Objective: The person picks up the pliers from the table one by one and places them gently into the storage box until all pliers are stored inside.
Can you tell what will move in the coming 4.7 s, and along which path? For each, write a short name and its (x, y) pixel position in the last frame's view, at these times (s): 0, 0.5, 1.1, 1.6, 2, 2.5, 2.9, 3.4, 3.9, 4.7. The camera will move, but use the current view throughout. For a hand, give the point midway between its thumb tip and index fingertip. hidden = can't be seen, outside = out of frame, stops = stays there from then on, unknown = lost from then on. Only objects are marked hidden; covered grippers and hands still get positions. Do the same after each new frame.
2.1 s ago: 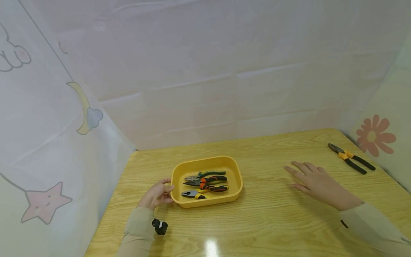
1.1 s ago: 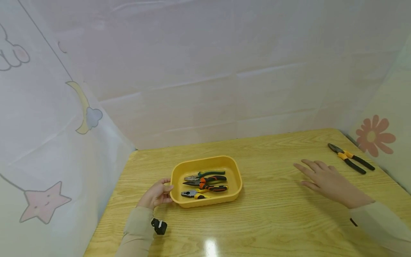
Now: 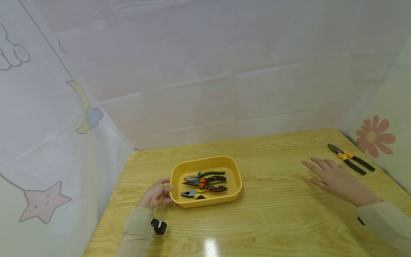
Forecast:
right hand: (308, 171) (312, 171) (315, 171) (319, 169) (320, 169) (323, 169) (325, 168) (328, 168) (331, 167) (337, 163)

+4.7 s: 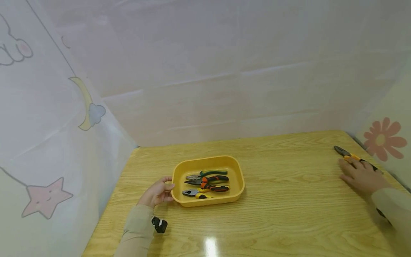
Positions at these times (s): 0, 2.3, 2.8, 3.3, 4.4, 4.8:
pliers with orange and black handles: (354, 158) (355, 161) (345, 152) (337, 149) (309, 151) (301, 153)
right hand: (344, 165) (356, 163) (356, 160) (346, 157) (318, 159) (311, 163)

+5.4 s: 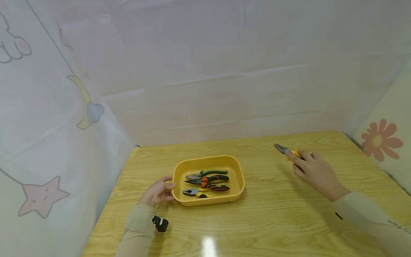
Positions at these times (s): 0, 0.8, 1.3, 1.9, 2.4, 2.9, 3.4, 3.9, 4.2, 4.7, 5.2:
pliers with orange and black handles: (294, 155) (283, 155) (277, 155) (269, 156) (263, 156) (257, 158) (252, 158) (244, 160) (240, 161) (234, 163) (226, 168)
right hand: (300, 163) (286, 162) (278, 161) (271, 162) (265, 162) (258, 163) (253, 164) (246, 165) (241, 167) (235, 170) (227, 173)

